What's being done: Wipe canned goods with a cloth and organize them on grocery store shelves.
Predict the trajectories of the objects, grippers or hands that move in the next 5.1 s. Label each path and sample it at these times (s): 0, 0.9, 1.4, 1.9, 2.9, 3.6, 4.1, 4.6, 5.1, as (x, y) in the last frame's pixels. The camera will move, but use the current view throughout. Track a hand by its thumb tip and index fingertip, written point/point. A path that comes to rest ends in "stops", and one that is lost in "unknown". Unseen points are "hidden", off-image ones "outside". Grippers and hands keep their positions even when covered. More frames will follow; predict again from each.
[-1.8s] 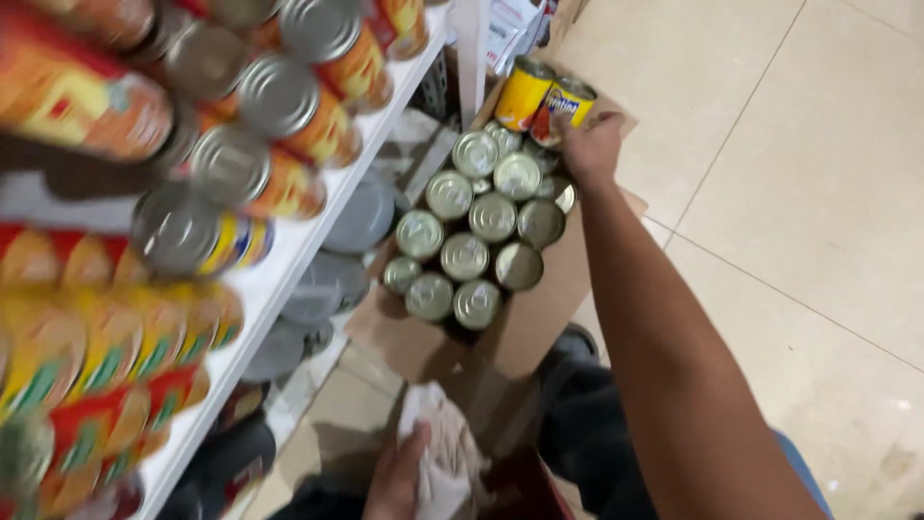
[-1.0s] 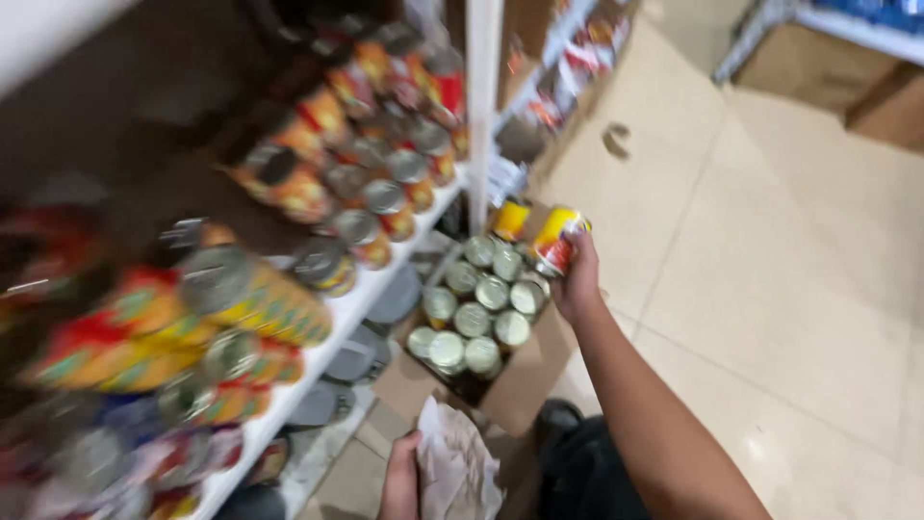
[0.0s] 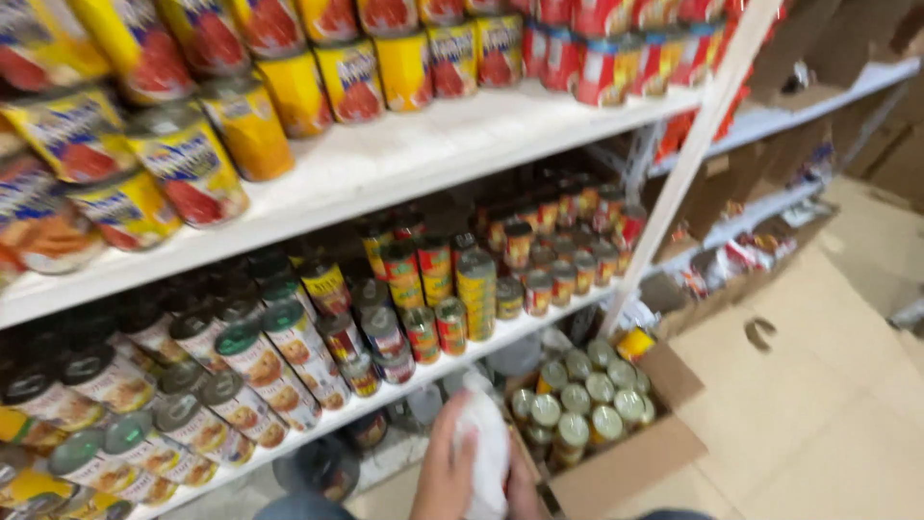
yellow Argentina corned beef can: hidden hidden hidden (541, 403) (522, 437) (522, 445) (521, 455) (519, 451) (517, 448)
white wiping cloth: (479, 441) (527, 442) (528, 409) (520, 410) (510, 402) (502, 421) (504, 422) (524, 434) (510, 428)
left hand: (473, 434)/(468, 400) (536, 460)/(529, 419) (526, 421)/(509, 383) (508, 393)/(500, 367) (499, 387)/(496, 365) (488, 412)/(495, 395) (490, 411)/(482, 382) (533, 450)/(507, 406) (517, 443)/(490, 402)

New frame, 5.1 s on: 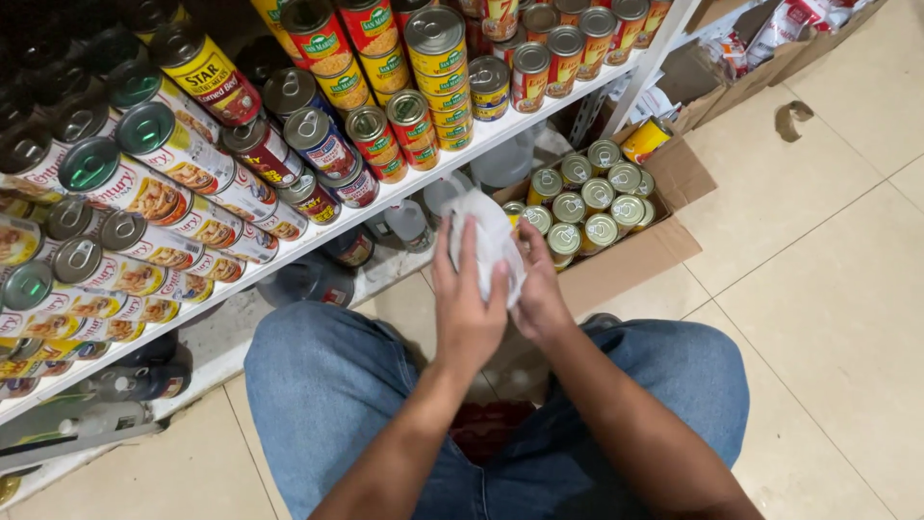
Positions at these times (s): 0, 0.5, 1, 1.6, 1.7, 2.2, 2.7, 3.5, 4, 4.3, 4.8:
yellow Argentina corned beef can: (499, 264) (497, 261) (500, 263) (498, 272) (491, 273) (495, 274) (491, 251) (484, 247) (497, 209) (495, 222) (491, 231)
white wiping cloth: (488, 246) (471, 246) (465, 260) (470, 263) (463, 268) (466, 261) (459, 261) (445, 228) (428, 259) (425, 239) (425, 243)
left hand: (496, 261)/(464, 218) (465, 240)/(463, 211) (493, 266)/(480, 258) (496, 256)/(484, 249) (482, 245)/(471, 239) (494, 256)/(482, 252) (478, 246)/(466, 239) (463, 212)/(442, 196) (447, 250)/(423, 239) (458, 245)/(436, 235) (457, 257)/(443, 244)
right hand: (508, 251)/(514, 217) (487, 283)/(493, 226) (482, 287)/(487, 222) (476, 292)/(477, 237) (472, 299)/(476, 239) (475, 295)/(474, 247) (473, 280)/(483, 212) (445, 265)/(465, 200) (519, 198)/(475, 184) (530, 206)/(478, 202) (514, 219)/(472, 215)

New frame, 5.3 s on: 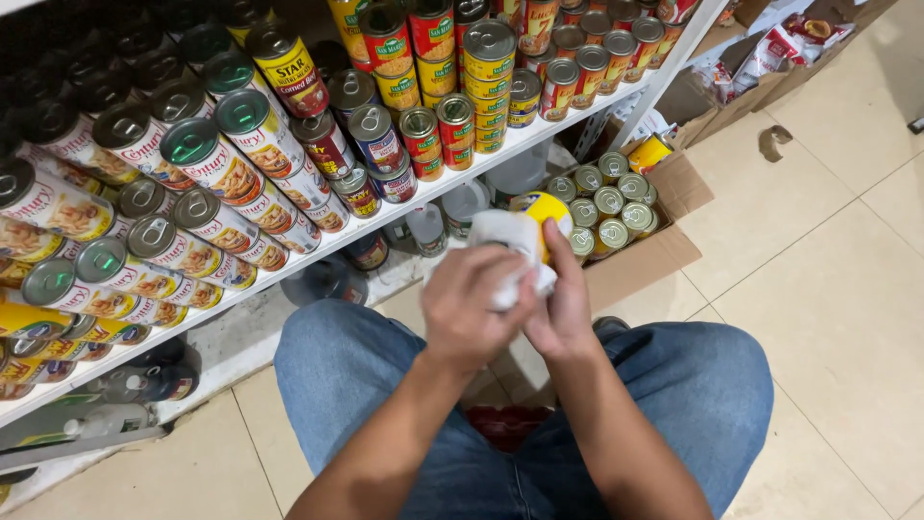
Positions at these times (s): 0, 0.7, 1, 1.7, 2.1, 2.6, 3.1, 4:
yellow Argentina corned beef can: (540, 224) (523, 271) (515, 260) (519, 249) (506, 289) (506, 274) (541, 237) (524, 254)
white wiping cloth: (505, 253) (442, 245) (441, 248) (474, 252) (463, 238) (457, 236) (500, 245) (481, 222)
left hand: (523, 267)/(511, 256) (400, 207)/(432, 193) (425, 228)/(461, 210) (473, 280)/(475, 245) (471, 271)/(482, 238) (486, 265)/(479, 227) (524, 290)/(487, 230) (474, 237)/(477, 199)
right hand: (555, 225)/(509, 222) (513, 281)/(521, 239) (486, 279)/(512, 229) (486, 259)/(517, 216) (493, 293)/(508, 227) (542, 265)/(534, 211) (544, 258)/(570, 208) (522, 273)/(549, 211)

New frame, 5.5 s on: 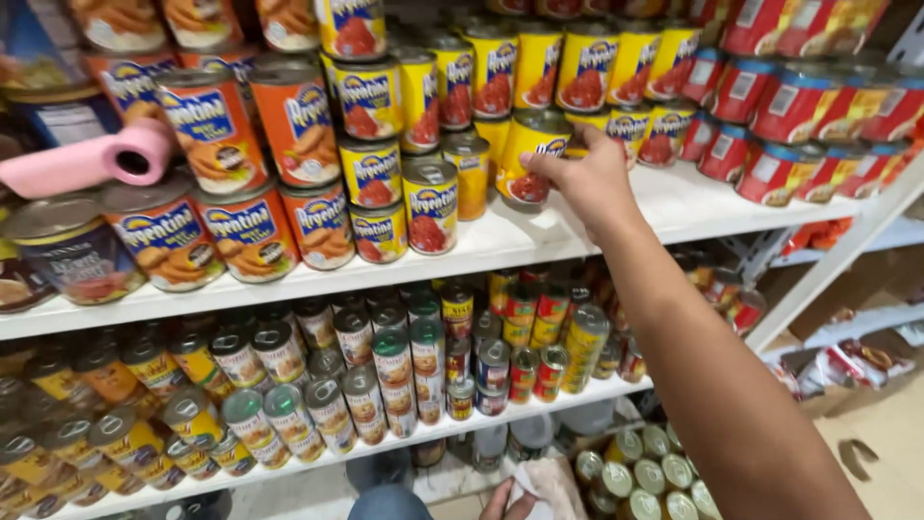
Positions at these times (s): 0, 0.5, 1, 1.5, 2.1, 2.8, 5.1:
yellow Argentina corned beef can: (531, 159) (510, 159) (501, 162) (497, 155) (502, 157) (499, 157) hidden
right hand: (531, 153)/(551, 123) (507, 168)/(531, 131) (497, 182)/(514, 142) (490, 194)/(522, 137) (482, 195)/(529, 134) (495, 195)/(527, 143) (737, 400)/(779, 414)

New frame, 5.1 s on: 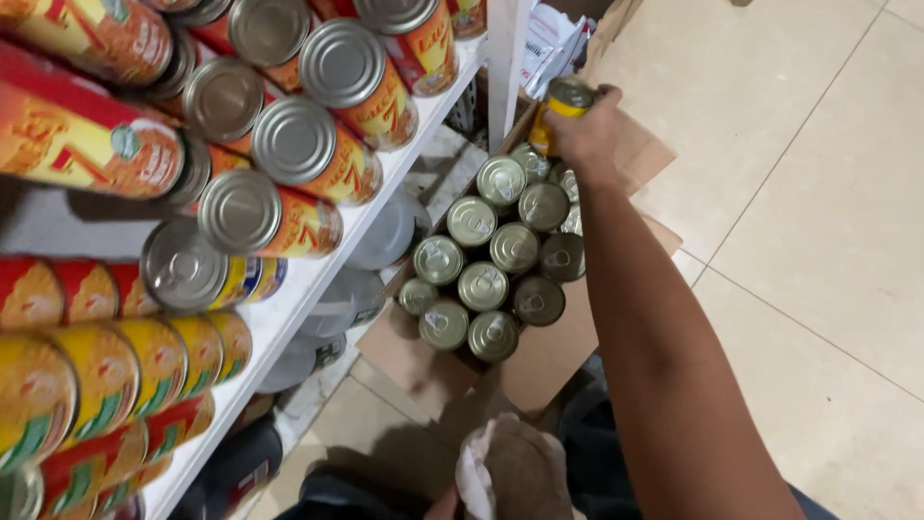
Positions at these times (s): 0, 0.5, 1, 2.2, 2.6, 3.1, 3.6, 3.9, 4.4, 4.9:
yellow Argentina corned beef can: (560, 117) (516, 232) hidden hidden outside outside outside (418, 515) stops
white wiping cloth: hidden (440, 506) outside outside outside outside outside outside outside outside
right hand: (546, 113)/(601, 88) (505, 219)/(514, 196) (404, 465)/(358, 454) outside/(368, 508) outside/(362, 507) (457, 484)/(400, 468) outside outside/(398, 487) outside/(392, 496) outside/(376, 504)

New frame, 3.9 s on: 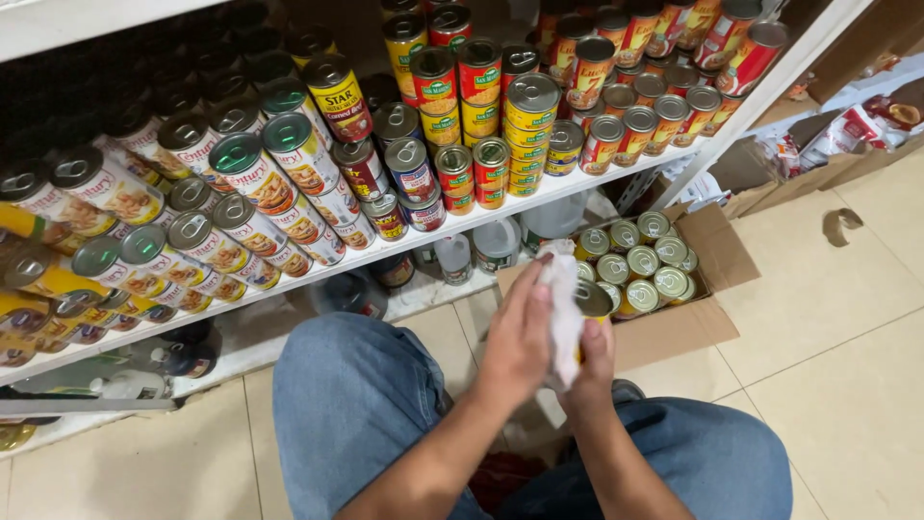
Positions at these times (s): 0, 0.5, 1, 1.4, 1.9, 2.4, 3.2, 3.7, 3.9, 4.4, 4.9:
yellow Argentina corned beef can: (588, 315) (587, 315) (587, 314) (572, 304) (569, 316) (566, 316) (585, 325) (580, 309) (580, 311) (577, 324) (576, 322)
white wiping cloth: (562, 315) (562, 311) (558, 326) (550, 312) (545, 310) (541, 305) (552, 314) (561, 303) (555, 314) (544, 312) (561, 311)
left hand: (549, 295)/(545, 261) (555, 304)/(541, 263) (553, 339)/(537, 294) (538, 314)/(524, 279) (531, 301)/(526, 268) (522, 295)/(519, 264) (533, 321)/(541, 285) (549, 311)/(545, 265) (537, 306)/(543, 271) (531, 308)/(547, 284) (560, 333)/(553, 290)
right hand: (600, 325)/(571, 303) (589, 327)/(573, 300) (595, 320)/(556, 301) (567, 319)/(558, 295) (579, 322)/(568, 281) (567, 336)/(581, 288) (586, 354)/(600, 290) (594, 336)/(581, 283) (605, 333)/(593, 277) (590, 350)/(589, 285) (589, 354)/(577, 285)

